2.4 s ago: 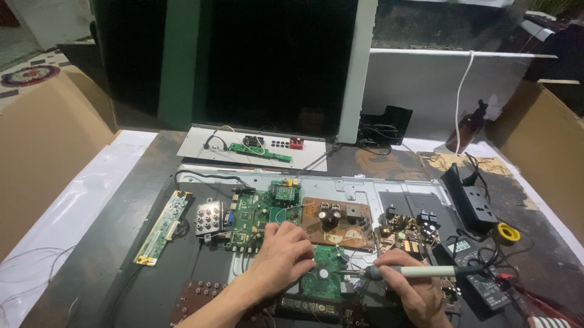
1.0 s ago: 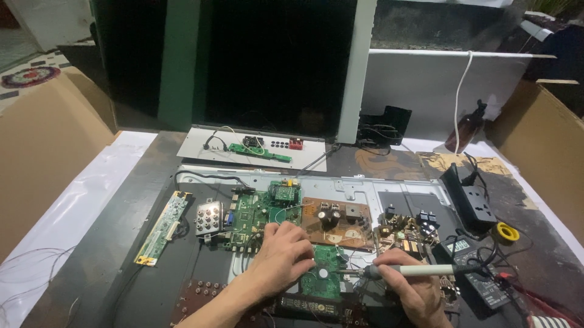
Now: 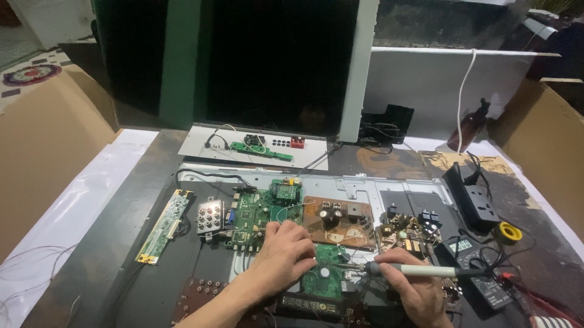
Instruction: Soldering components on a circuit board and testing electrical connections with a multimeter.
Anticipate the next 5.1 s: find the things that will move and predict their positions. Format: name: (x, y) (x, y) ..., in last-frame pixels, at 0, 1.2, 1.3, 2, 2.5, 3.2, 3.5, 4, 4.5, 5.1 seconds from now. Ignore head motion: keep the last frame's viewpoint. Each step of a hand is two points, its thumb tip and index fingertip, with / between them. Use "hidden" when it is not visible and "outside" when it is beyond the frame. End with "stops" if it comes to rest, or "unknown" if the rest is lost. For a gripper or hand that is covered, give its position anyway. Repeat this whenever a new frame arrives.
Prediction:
white and grey soldering iron: (404, 270) (398, 272) (398, 272) (397, 273) (396, 273) (399, 272) (401, 271) (406, 270) (405, 268) (425, 263)
right hand: (385, 266)/(375, 263) (377, 269)/(369, 263) (377, 269)/(369, 262) (377, 270)/(368, 264) (374, 271)/(367, 265) (377, 269)/(370, 265) (380, 268)/(371, 265) (386, 266)/(378, 267) (387, 265)/(376, 265) (406, 256)/(396, 254)

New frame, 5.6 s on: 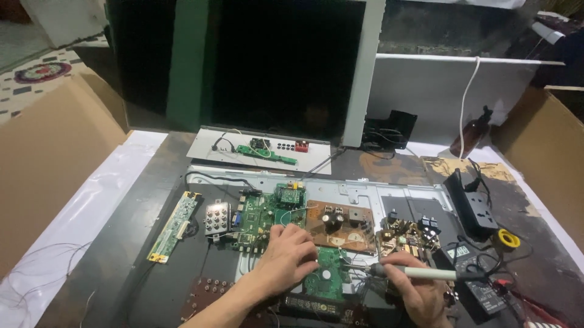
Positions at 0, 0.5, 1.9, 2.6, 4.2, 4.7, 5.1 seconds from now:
white and grey soldering iron: (409, 272) (406, 272) (380, 282) (380, 282) hidden hidden hidden
left hand: (320, 268)/(313, 261) (320, 267)/(315, 261) (308, 258)/(304, 260) (305, 257)/(303, 262) (300, 248)/(293, 258) (294, 247)/(288, 257) (305, 257)/(300, 262)
right hand: (390, 268)/(380, 266) (387, 265)/(379, 265) (359, 273)/(357, 267) (358, 271)/(354, 263) unknown

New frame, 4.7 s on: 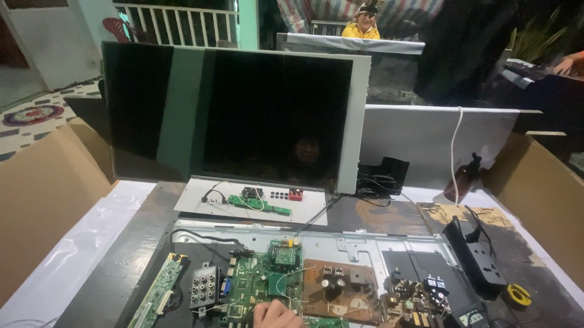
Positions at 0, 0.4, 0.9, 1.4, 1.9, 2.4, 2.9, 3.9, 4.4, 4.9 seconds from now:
left hand: (291, 316)/outside outside stops

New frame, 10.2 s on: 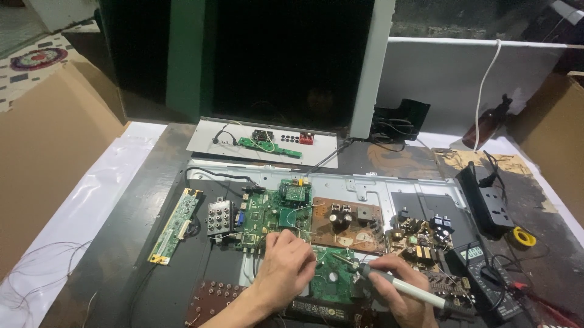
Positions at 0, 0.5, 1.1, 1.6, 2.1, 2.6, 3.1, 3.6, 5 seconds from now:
left hand: (311, 259)/(308, 265) (311, 253)/(312, 250) (309, 253)/(310, 250) (308, 253)/(311, 248) (308, 254)/(310, 249) (308, 253)/(310, 250) (310, 253)/(311, 250) (310, 253)/(311, 250) (319, 269)/(315, 261)

